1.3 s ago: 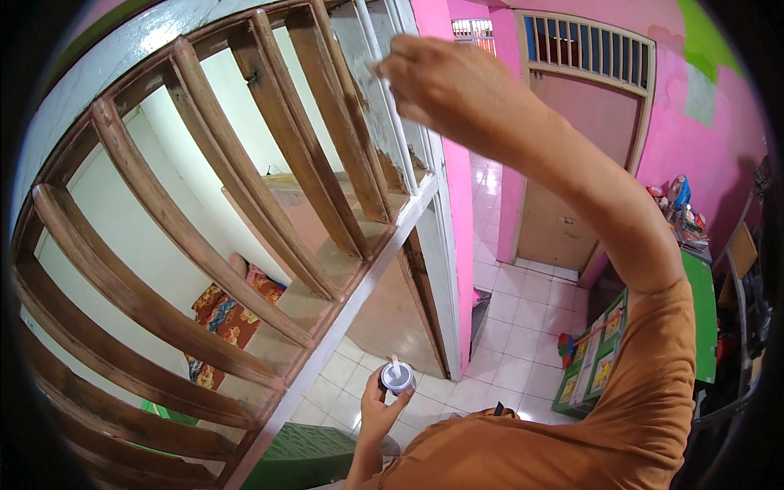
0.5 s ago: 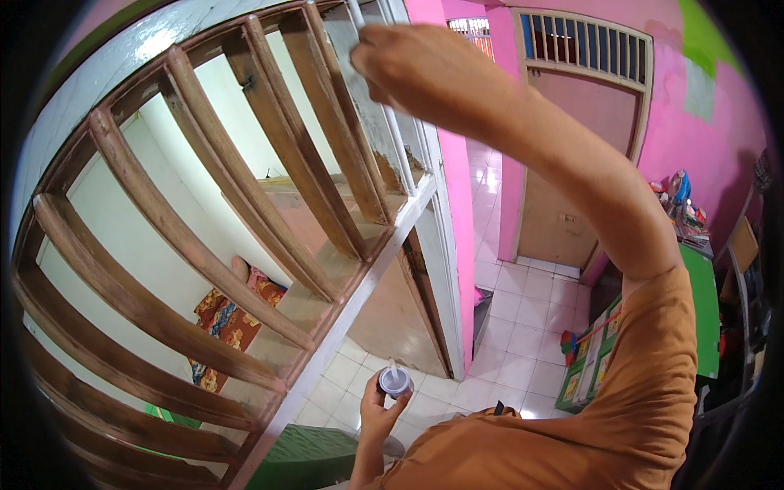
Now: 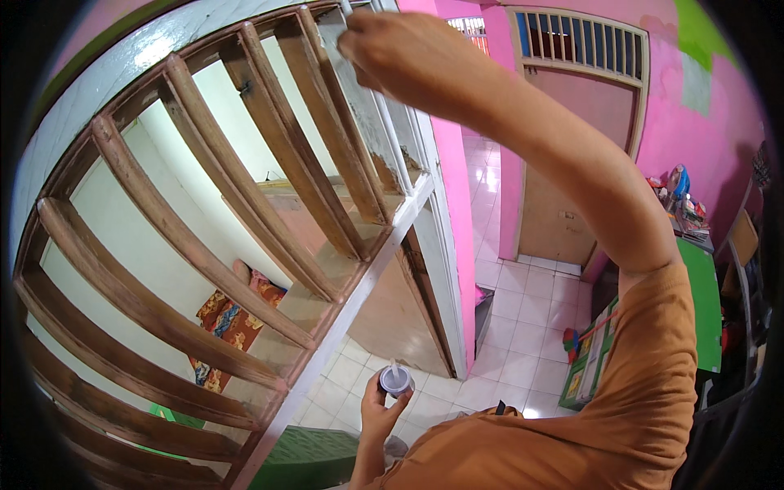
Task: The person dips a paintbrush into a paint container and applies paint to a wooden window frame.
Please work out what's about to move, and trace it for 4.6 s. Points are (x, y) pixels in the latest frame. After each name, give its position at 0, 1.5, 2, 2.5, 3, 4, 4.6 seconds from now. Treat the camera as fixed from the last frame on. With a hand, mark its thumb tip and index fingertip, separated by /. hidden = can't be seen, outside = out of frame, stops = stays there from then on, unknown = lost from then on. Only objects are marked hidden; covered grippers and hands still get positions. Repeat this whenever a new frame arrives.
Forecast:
wooden-handled paintbrush: (344, 40) (406, 184) (420, 183) (407, 183) (399, 193) (396, 145) (403, 180)
right hand: (364, 61)/(367, 62) (431, 207)/(423, 191) (429, 189)/(432, 181) (413, 198)/(419, 186) (406, 205)/(412, 195) (410, 165)/(406, 146) (435, 196)/(410, 181)

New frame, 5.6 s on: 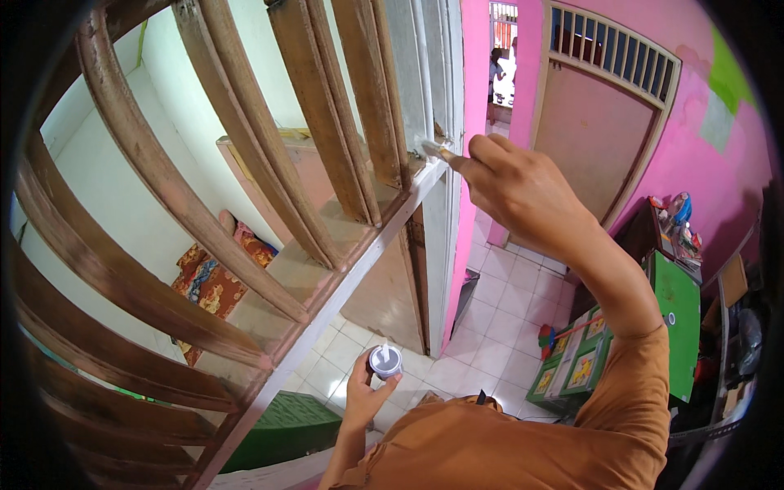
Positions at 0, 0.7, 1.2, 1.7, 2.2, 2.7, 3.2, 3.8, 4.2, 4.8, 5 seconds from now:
wooden-handled paintbrush: (448, 157) (426, 141) outside outside outside outside outside outside outside outside outside
right hand: (483, 187)/(477, 175) (457, 166)/(447, 151) (429, 2)/outside outside outside outside outside outside outside outside outside

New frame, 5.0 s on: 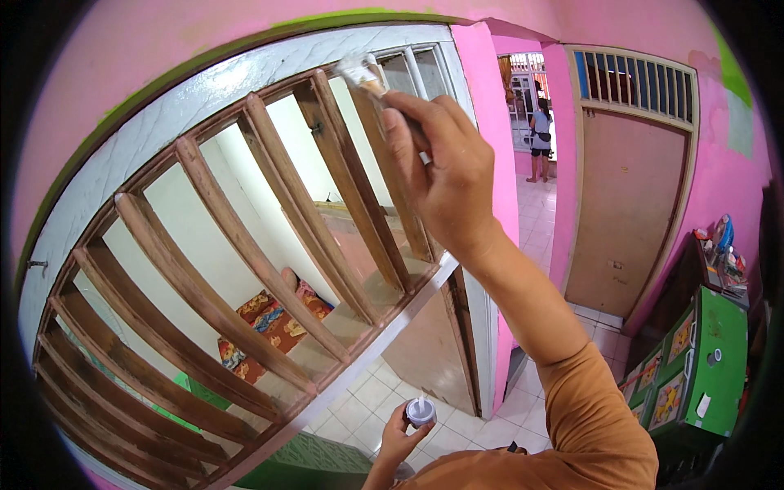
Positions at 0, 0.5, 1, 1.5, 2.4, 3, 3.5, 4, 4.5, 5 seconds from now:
wooden-handled paintbrush: (381, 94) (409, 82) (413, 84) (405, 92) (434, 72) (535, 231) (551, 313) (549, 325) (557, 223) (448, 93)
small paint can with stir stick: (420, 413) (421, 413) (419, 412) (415, 415) (416, 412) (415, 412) (418, 413) (434, 405) (427, 402) (420, 406)
right hand: (393, 118)/(397, 101) (428, 97)/(430, 84) (428, 109)/(434, 95) (423, 123)/(428, 105) (446, 91)/(452, 86) (566, 262)/(550, 241) (579, 321)/(559, 321) (572, 329)/(561, 331) (583, 254)/(576, 236) (466, 119)/(464, 98)

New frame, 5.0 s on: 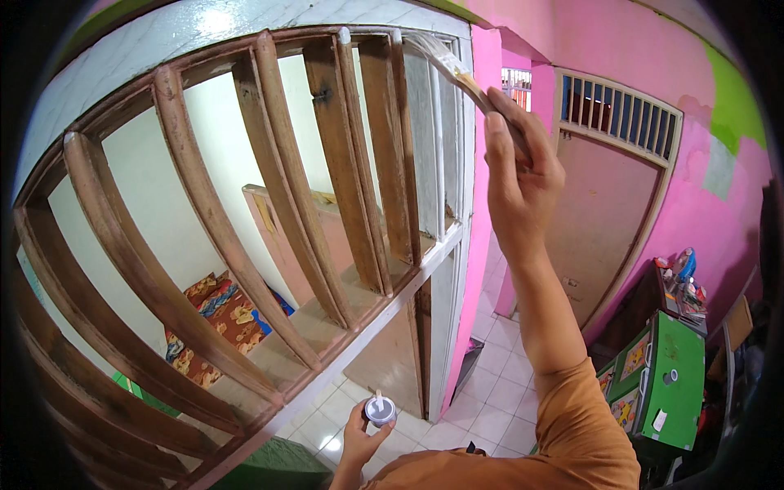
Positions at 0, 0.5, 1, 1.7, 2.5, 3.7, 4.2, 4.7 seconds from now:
wooden-handled paintbrush: (472, 89) (456, 76) (443, 76) (449, 130) (435, 116) (445, 212) (457, 201) (474, 70)
left hand: (395, 423)/(375, 400) (391, 423)/(372, 399) (393, 422)/(375, 397) (386, 427)/(368, 401) (393, 425)/(376, 400) (387, 428)/(369, 403) stops
right hand: (487, 121)/(487, 99) (478, 104)/(479, 87) (460, 110)/(464, 88) (464, 163)/(471, 138) (454, 151)/(454, 126) (466, 233)/(463, 215) (482, 201)/(476, 196) (510, 86)/(501, 76)

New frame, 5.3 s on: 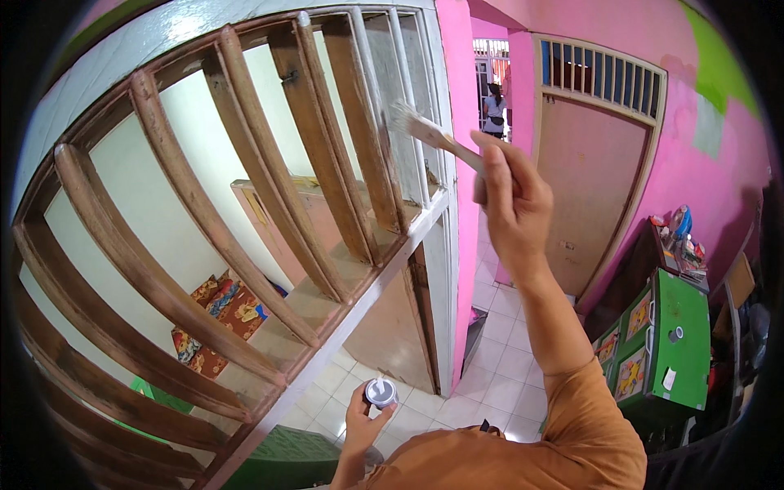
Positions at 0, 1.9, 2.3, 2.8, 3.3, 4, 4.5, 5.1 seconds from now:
wooden-handled paintbrush: (451, 146) (466, 351) (456, 357) (443, 363) (456, 350) (464, 334) (476, 316) (487, 282)
small paint can with stir stick: (380, 393) (423, 366) (419, 371) (421, 374) (422, 374) (422, 358) (429, 333) (436, 305)
left hand: (396, 406)/(375, 382) (433, 384)/(417, 350) (431, 390)/(414, 355) (432, 391)/(417, 357) (433, 390)/(417, 355) (434, 376)/(413, 341) (442, 352)/(420, 317) (451, 323)/(428, 286)
right hand: (487, 153)/(474, 142) (493, 350)/(493, 340) (481, 357)/(475, 348) (465, 361)/(454, 354) (475, 348)/(468, 341) (489, 312)/(484, 328) (506, 291)/(490, 307) (516, 259)/(502, 275)

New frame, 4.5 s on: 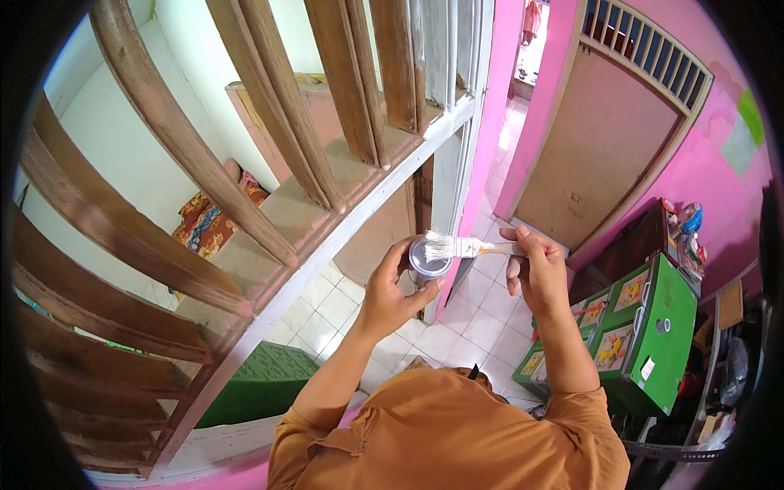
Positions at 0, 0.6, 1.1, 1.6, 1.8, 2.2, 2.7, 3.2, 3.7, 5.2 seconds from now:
wooden-handled paintbrush: (486, 247) (506, 210) (505, 140) (492, 72) (495, 106) (491, 59) (488, 132) (475, 152) (484, 153) (481, 160)
small paint can with stir stick: (430, 258) (444, 227) (436, 226) (422, 253) (412, 271) (399, 287) (390, 299) (380, 310) (381, 317) (378, 327)
left hand: (442, 283)/(422, 237) (459, 250)/(437, 203) (452, 251)/(431, 206) (436, 277)/(416, 234) (423, 294)/(405, 254) (414, 310)/(394, 270) unknown
right hand: (524, 226)/(503, 240) (545, 192)/(525, 207) (544, 123)/(527, 139) (528, 63)/(518, 71) (522, 110)/(520, 104) (516, 71)/(516, 59) (496, 152)/(508, 139) (486, 165)/(493, 156) (489, 177)/(501, 161) (489, 194)/(496, 177)

